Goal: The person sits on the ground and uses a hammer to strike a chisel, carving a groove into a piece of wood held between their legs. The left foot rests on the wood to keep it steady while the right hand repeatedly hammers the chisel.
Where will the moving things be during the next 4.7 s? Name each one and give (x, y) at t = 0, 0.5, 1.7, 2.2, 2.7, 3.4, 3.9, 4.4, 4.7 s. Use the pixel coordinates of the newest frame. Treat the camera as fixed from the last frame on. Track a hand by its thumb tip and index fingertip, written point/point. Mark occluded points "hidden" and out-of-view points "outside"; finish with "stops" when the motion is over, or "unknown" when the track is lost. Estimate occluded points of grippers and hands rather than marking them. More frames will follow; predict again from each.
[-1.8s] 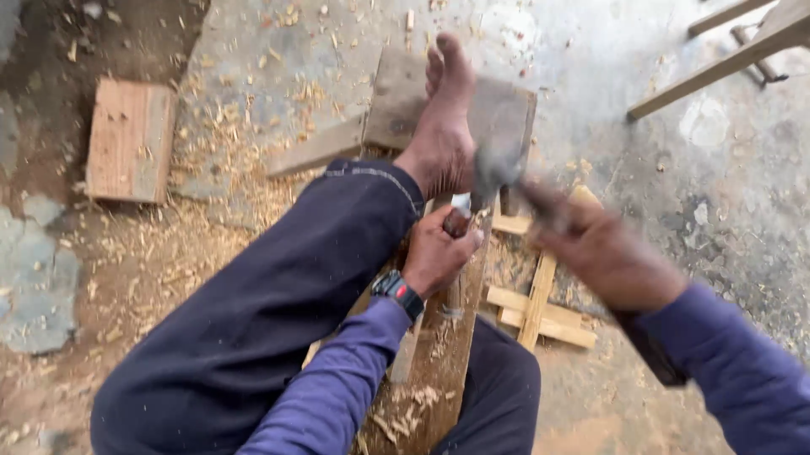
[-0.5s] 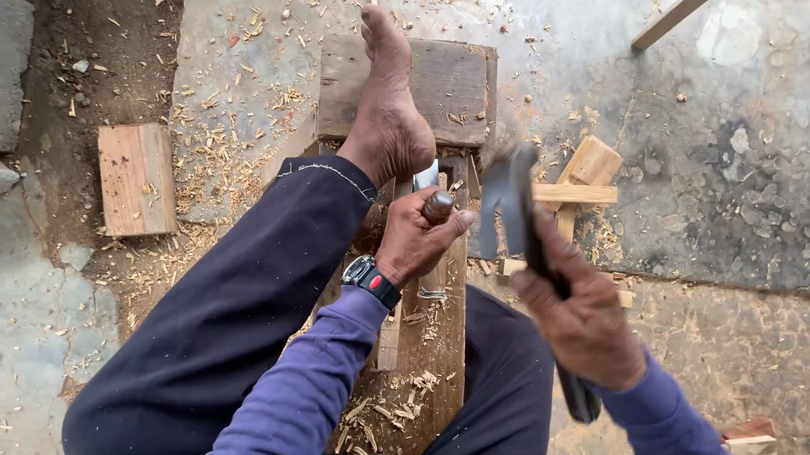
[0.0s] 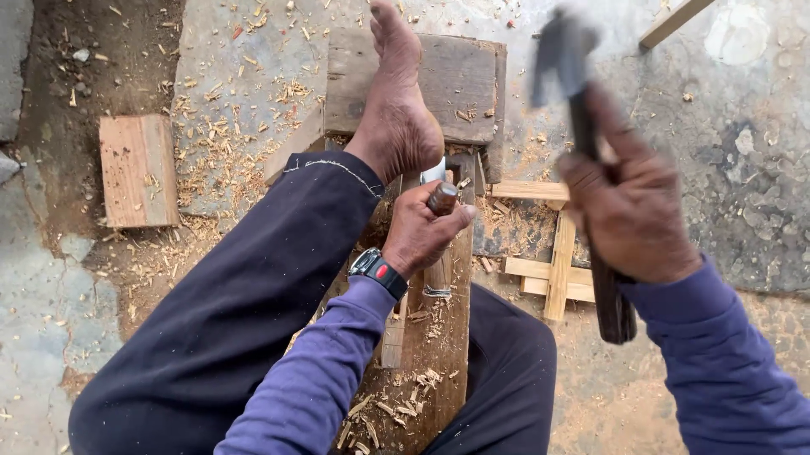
claw hammer with dark handle: (587, 145) (497, 224) (467, 323) (446, 319) (460, 300) (503, 354) (438, 369) (476, 356) (442, 349)
chisel with brown handle: (438, 205) (426, 201) (427, 259) (281, 299) (350, 295) (399, 286) (399, 292) (398, 298) (400, 287)
narrow wooden strip with slots: (396, 316) (396, 316) (396, 316) (394, 268) (402, 252) (401, 277) stops
left hand: (472, 211)/(454, 214) (459, 206)/(451, 200) (458, 239)/(437, 251) (319, 269)/(302, 279) (392, 280)/(376, 292) (445, 284)/(421, 291) (433, 298)/(427, 289) (438, 306)/(427, 290) (434, 293)/(431, 277)
right hand: (550, 178)/(552, 119) (537, 180)/(509, 173) (415, 344)/(447, 330) (389, 326)/(440, 314) (420, 297)/(454, 300) (487, 357)/(508, 322) (456, 400)/(444, 336) (473, 418)/(464, 343) (456, 393)/(446, 332)

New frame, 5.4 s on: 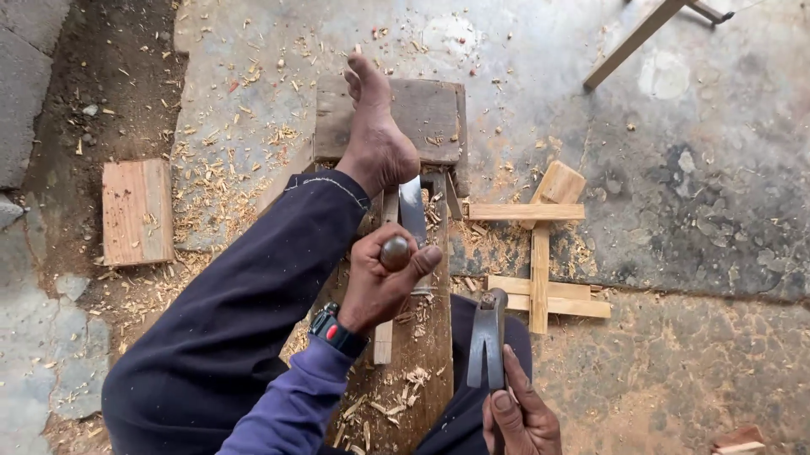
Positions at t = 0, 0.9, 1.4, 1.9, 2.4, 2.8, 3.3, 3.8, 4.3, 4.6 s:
claw hammer with dark handle: (496, 385) (507, 359) (453, 344) (437, 339) (436, 395) (431, 363) stops
chisel with brown handle: (395, 257) (435, 310) (430, 300) (426, 291) (421, 281) (397, 350) (375, 373) (400, 350) (381, 351) (390, 352)
left hand: (436, 256)/(416, 262) (474, 334)/(451, 313) (439, 337)/(441, 315) (428, 320)/(426, 303) (464, 288)/(433, 286) (351, 58)/(357, 78) (362, 50)/(357, 69) (374, 55)/(361, 68) (354, 55)/(354, 74) (368, 51)/(356, 69)
right hand: (498, 400)/(507, 356) (505, 376)/(510, 325) (472, 376)/(467, 326) (454, 380)/(448, 326) (438, 421)/(438, 382) (431, 394)/(422, 374) (390, 341)/(368, 356) (409, 355)/(393, 359) (390, 343)/(378, 354) (402, 350)/(386, 353)

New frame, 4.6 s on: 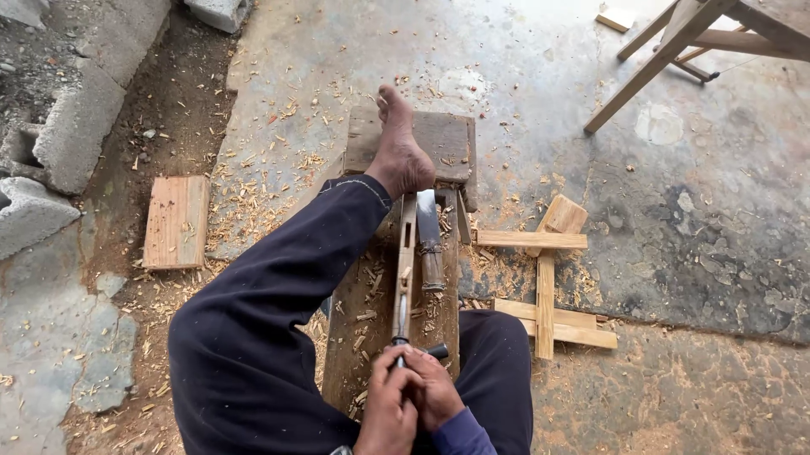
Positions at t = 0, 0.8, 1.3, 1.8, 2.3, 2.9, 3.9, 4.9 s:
chisel with brown handle: (400, 344) (395, 340) (409, 347) (430, 363) (425, 363) (423, 355) (407, 356) (414, 352)
left hand: (391, 85)/(378, 105) (382, 85)/(375, 102) (403, 76)/(377, 90) (383, 73)/(378, 91) (372, 85)/(373, 110) (367, 88)/(373, 112) (377, 98)/(370, 110) (413, 92)/(374, 76)
right hand: (410, 347)/(395, 349) (406, 322)/(388, 339) (414, 325)/(401, 347) (433, 355)/(423, 357) (436, 356)/(417, 371) (431, 343)/(415, 356) (412, 347)/(400, 364) (417, 335)/(406, 357)

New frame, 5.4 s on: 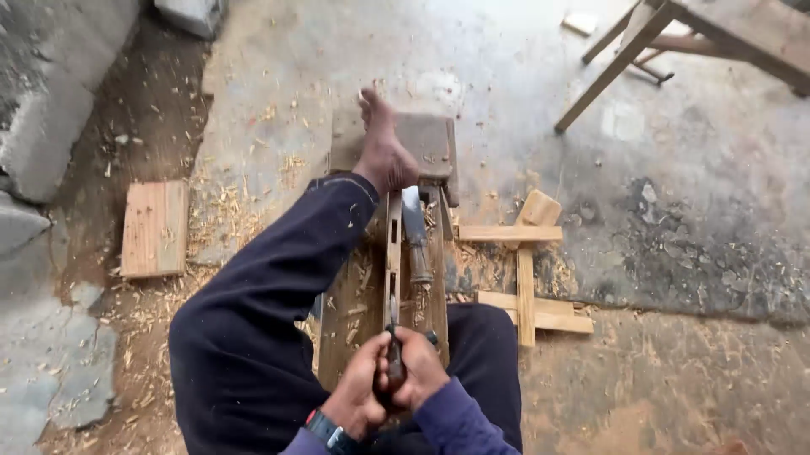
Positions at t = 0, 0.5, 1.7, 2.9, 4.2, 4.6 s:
chisel with brown handle: (394, 339) (387, 355) (389, 346) (389, 354) (469, 281) (429, 356)
left hand: (390, 103)/(360, 101) (357, 100)/(359, 115) (364, 102)/(360, 126) (376, 109)/(359, 111) (378, 125)/(354, 125) (395, 106)/(357, 116)
right hand: (392, 330)/(388, 344) (393, 336)/(381, 352) (391, 335)/(380, 344) (392, 337)/(380, 351) (479, 308)/(460, 311) (441, 347)/(421, 359)

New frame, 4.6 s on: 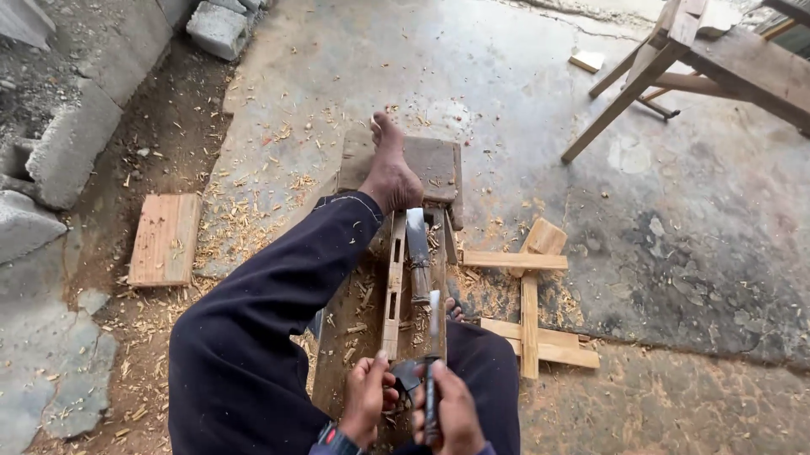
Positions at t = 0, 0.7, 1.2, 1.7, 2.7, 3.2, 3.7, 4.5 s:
claw hammer with dark handle: (408, 377) (408, 377) (408, 377) (408, 377) (408, 377) (408, 377) (412, 389) (430, 305)
chisel with brown handle: (432, 367) (393, 356) (414, 347) (397, 362) (431, 407) (399, 355) (352, 280) (394, 284)
left hand: (411, 118)/(372, 125) (391, 107)/(372, 126) (382, 106)/(373, 119) (377, 110)/(371, 130) (384, 112)/(366, 128) (409, 149)/(363, 120) (387, 271)/(375, 283) (419, 288)/(410, 284)
right hand: (444, 358)/(423, 369) (398, 344)/(384, 361) (423, 342)/(403, 354) (401, 352)/(384, 366) (443, 407)/(418, 414) unknown

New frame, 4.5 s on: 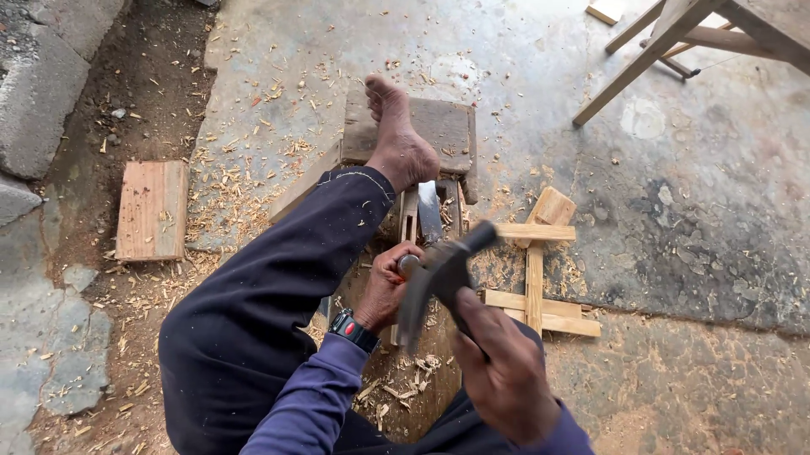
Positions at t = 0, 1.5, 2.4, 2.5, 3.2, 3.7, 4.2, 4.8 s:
claw hammer with dark handle: (461, 310) (549, 236) (508, 202) (470, 208) (486, 217) (476, 211) (481, 208) (501, 172)
chisel with brown handle: (406, 268) (420, 244) (425, 223) (419, 222) (413, 212) (421, 211) (425, 222) (423, 221)
left hand: (434, 272)/(424, 268) (435, 242)/(425, 222) (443, 224)/(433, 220) (442, 223)/(436, 215) (442, 206)/(428, 209) (447, 209)/(437, 208) (452, 219)/(444, 216) (443, 219)/(436, 215)
right hand: (455, 336)/(461, 289) (478, 413)/(487, 389) (485, 212)/(486, 203) (466, 230)/(465, 222) (479, 240)/(474, 220) (468, 245)/(480, 234) (464, 222)/(485, 218) (475, 190)/(483, 192)

